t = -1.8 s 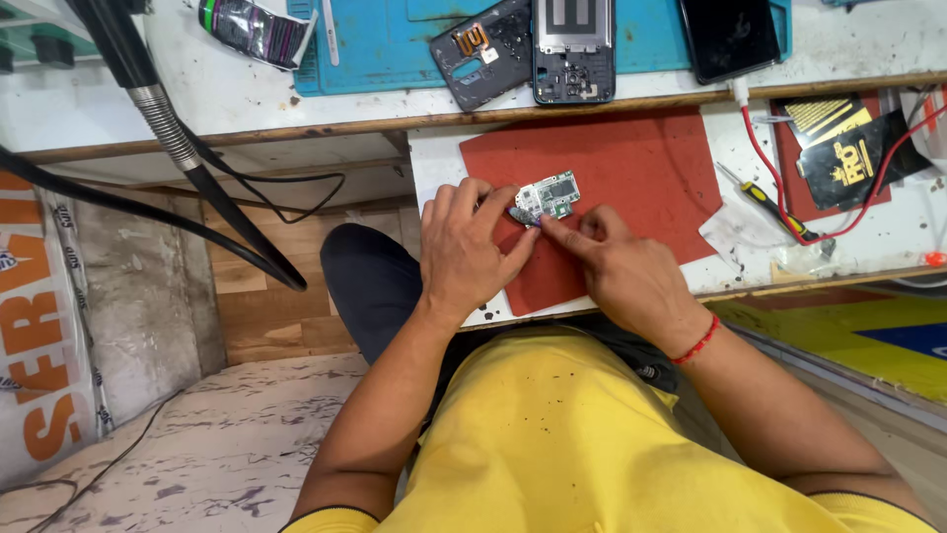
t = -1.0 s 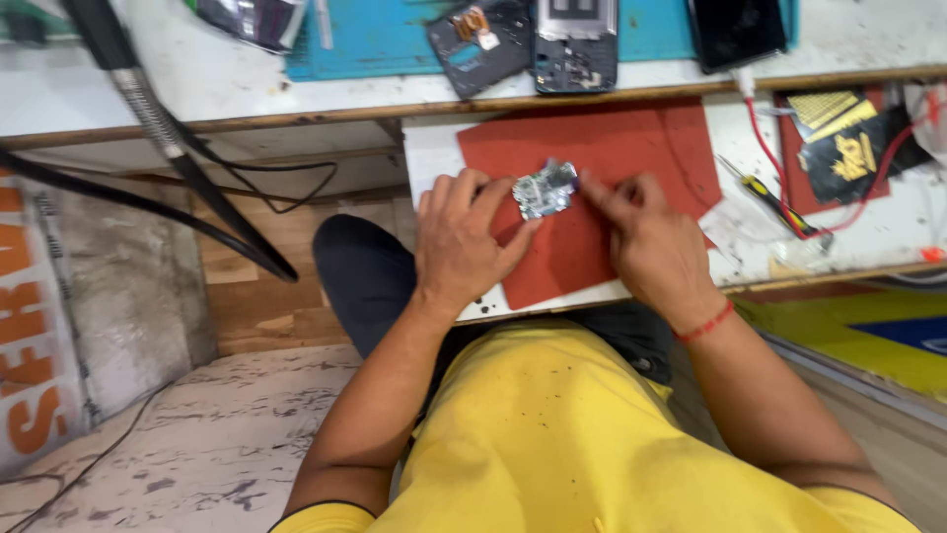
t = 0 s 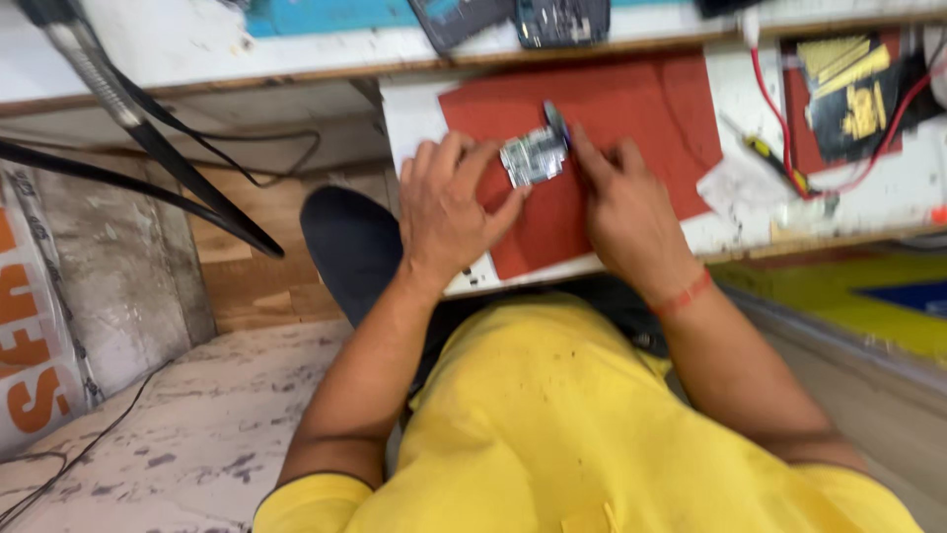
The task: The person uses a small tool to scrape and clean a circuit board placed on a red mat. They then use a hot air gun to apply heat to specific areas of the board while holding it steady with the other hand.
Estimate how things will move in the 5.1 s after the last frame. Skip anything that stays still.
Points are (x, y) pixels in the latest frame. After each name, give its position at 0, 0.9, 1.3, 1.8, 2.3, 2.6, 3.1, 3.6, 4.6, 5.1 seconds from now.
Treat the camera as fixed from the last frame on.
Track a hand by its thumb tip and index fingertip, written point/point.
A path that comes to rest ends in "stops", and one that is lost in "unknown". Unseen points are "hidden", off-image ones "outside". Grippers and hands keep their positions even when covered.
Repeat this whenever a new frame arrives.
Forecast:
purple toothbrush: (571, 144) (725, 130) (700, 121) stops
black hot air gun: (46, 9) outside outside (509, 227) (395, 265) (427, 271) (409, 289) (440, 279) (444, 270) (447, 276)
left hand: (521, 193)/(498, 147) (69, 0)/outside (267, 81)/(220, 42) (449, 295)/(426, 286) (428, 232)/(451, 209) (434, 230)/(442, 211) (438, 241)/(436, 224) (440, 239)/(432, 224) (446, 231)/(436, 215) (448, 227)/(436, 214)
right hand: (608, 206)/(582, 147) (660, 174)/(674, 137) (597, 203)/(632, 153) (571, 188)/(568, 165) (550, 216)/(571, 131) (613, 184)/(594, 130) (563, 160)/(538, 128) (552, 157)/(538, 120) stops

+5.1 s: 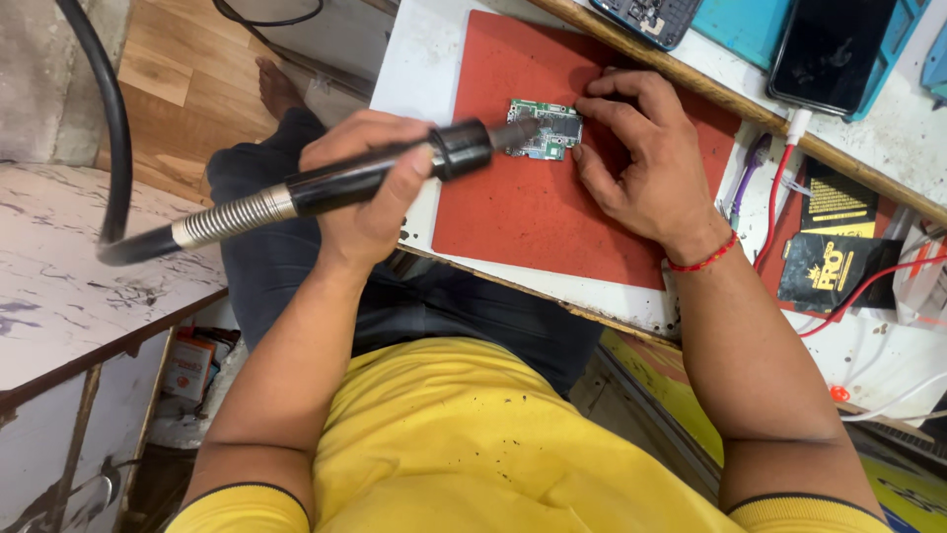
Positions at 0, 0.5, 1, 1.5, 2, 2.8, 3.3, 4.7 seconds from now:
black hot air gun: (388, 170) (385, 183) (381, 162) (385, 184) (381, 191) (381, 175) (390, 192) (374, 156)
left hand: (427, 155)/(423, 137) (421, 162)/(421, 144) (416, 149)/(416, 136) (418, 160)/(414, 141) (418, 168)/(412, 140) (421, 163)/(415, 140) (427, 169)/(421, 142) (410, 151)/(404, 129)

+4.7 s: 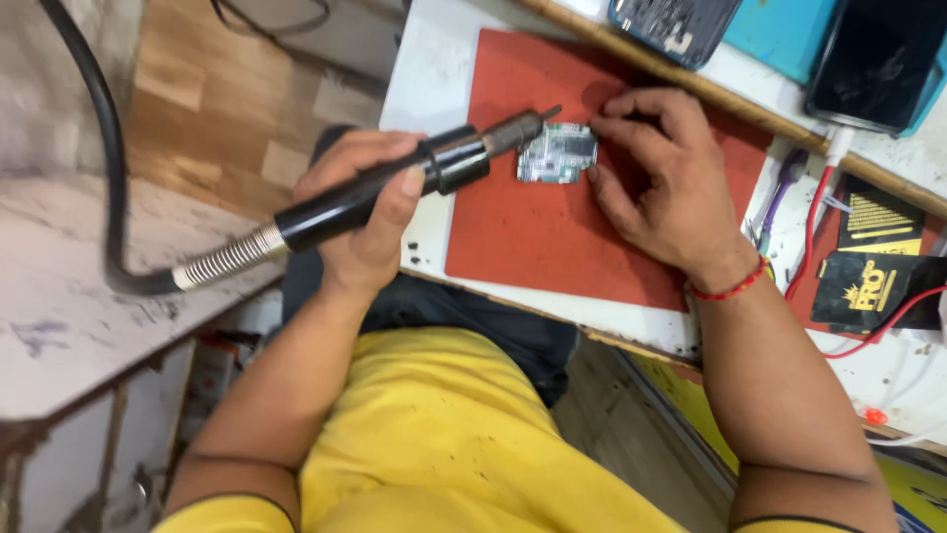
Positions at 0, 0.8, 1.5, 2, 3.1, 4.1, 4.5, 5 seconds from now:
small green circuit board: (556, 152) (561, 141) (543, 165) (544, 169) (544, 163) (545, 147) (545, 155) (543, 147)
black hot air gun: (382, 190) (399, 206) (386, 234) (378, 230) (379, 216) (396, 225) (381, 208) (390, 215)
left hand: (418, 184)/(412, 159) (436, 189)/(433, 165) (417, 211)/(414, 188) (409, 204)/(407, 184) (418, 197)/(407, 172) (435, 203)/(423, 177) (423, 199)/(415, 172) (423, 191)/(414, 169)
right hand: (597, 170)/(597, 124) (596, 160)/(597, 112) (582, 179)/(581, 133) (585, 179)/(581, 133) (588, 174)/(585, 130) (588, 168)/(585, 122) (582, 179)/(578, 126) (588, 164)/(585, 116)

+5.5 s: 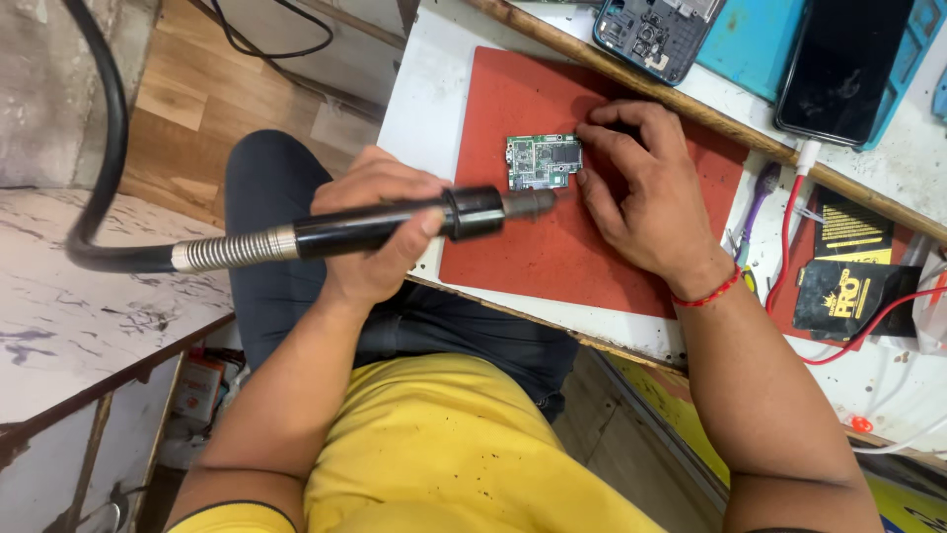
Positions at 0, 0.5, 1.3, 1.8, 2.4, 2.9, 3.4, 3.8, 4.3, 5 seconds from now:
black hot air gun: (400, 224) (401, 231) (373, 208) (455, 257) (370, 192) (387, 213) (393, 206) (397, 216) (399, 216) (388, 198)
left hand: (431, 202)/(425, 178) (429, 200)/(421, 179) (410, 194)/(406, 170) (542, 255)/(537, 205) (440, 162)/(440, 150) (464, 201)/(461, 166) (468, 185)/(457, 157) (479, 212)/(467, 171) (479, 207)/(469, 175) (469, 184)/(459, 160)
right hand: (586, 170)/(584, 126) (583, 175)/(581, 131) (545, 226)/(570, 123) (528, 287)/(559, 210) (580, 187)/(573, 141) (579, 185)/(580, 139) (578, 184)/(577, 140) (584, 172)/(585, 132) (579, 175)/(580, 135) (580, 180)/(577, 137)

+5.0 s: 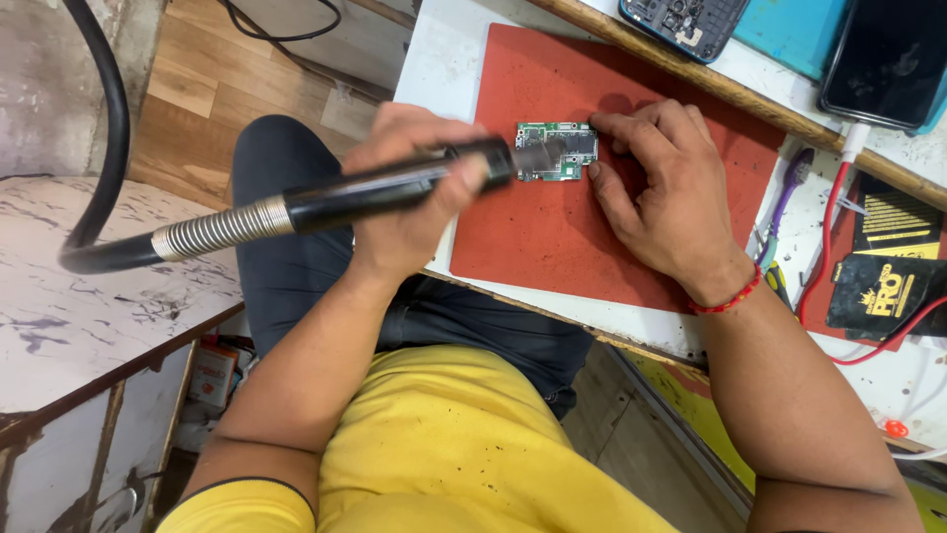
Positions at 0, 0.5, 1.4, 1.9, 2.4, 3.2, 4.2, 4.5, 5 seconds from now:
small green circuit board: (556, 150) (559, 151) (559, 142) (560, 143) (566, 139) (581, 153) (576, 150) (570, 151) (560, 154)
black hot air gun: (400, 185) (396, 176) (393, 178) (392, 185) (401, 197) (397, 189) (391, 183) (409, 217) (407, 212)
left hand: (483, 170)/(474, 145) (478, 149)/(462, 126) (475, 151)/(457, 124) (477, 167)/(466, 138) (490, 188)/(479, 146) (475, 163)/(453, 136) (478, 173)/(462, 144) (493, 221)/(484, 177) (498, 210)/(484, 163)
right hand: (599, 167)/(597, 121) (598, 165)/(596, 122) (598, 158)/(602, 123) (600, 157)/(606, 125) (601, 174)/(607, 107) (592, 194)/(595, 129) (602, 174)/(602, 125) stops

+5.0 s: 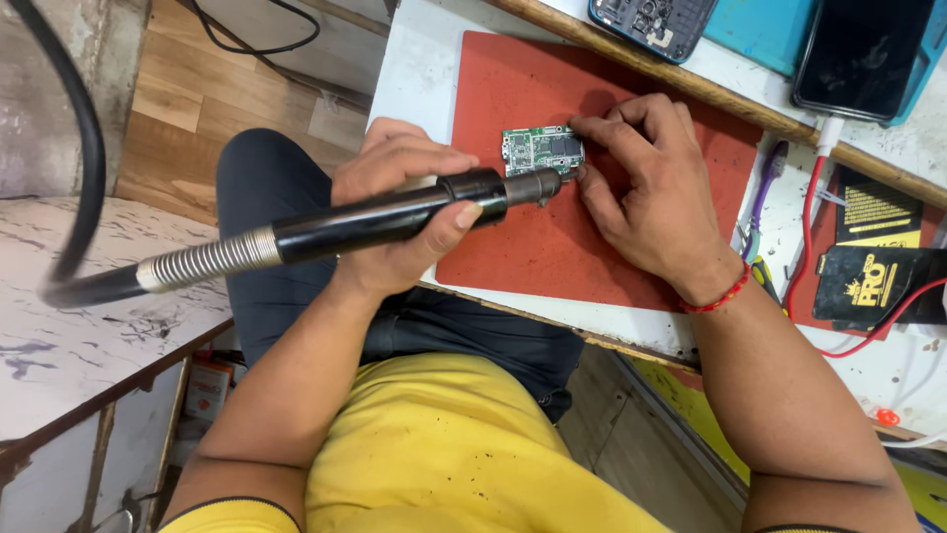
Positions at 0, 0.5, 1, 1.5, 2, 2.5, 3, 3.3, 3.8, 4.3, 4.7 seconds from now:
small green circuit board: (542, 152) (534, 157) (533, 155) (534, 150) (538, 154) (541, 149) (548, 140) (552, 142) (561, 136) (560, 155) (561, 151)
black hot air gun: (391, 218) (392, 208) (387, 208) (383, 199) (380, 187) (377, 187) (367, 183) (374, 197) (379, 207) (358, 221) (367, 216)
left hand: (481, 211)/(465, 165) (471, 182)/(449, 143) (473, 191)/(455, 158) (465, 179)/(442, 145) (459, 171)/(442, 140) (455, 158)/(435, 130) (443, 149)/(420, 125) (460, 174)/(440, 139) (460, 177)/(438, 144) (450, 200)/(428, 161) (449, 192)/(428, 159)
right hand: (585, 170)/(581, 122) (577, 177)/(578, 129) (576, 173)/(577, 124) (575, 166)/(579, 128) (576, 169)/(579, 129) (580, 168)/(584, 124) (585, 161)/(591, 116) (560, 190)/(573, 111) (576, 177)/(582, 116) (593, 181)/(577, 125) (586, 183)/(580, 122)

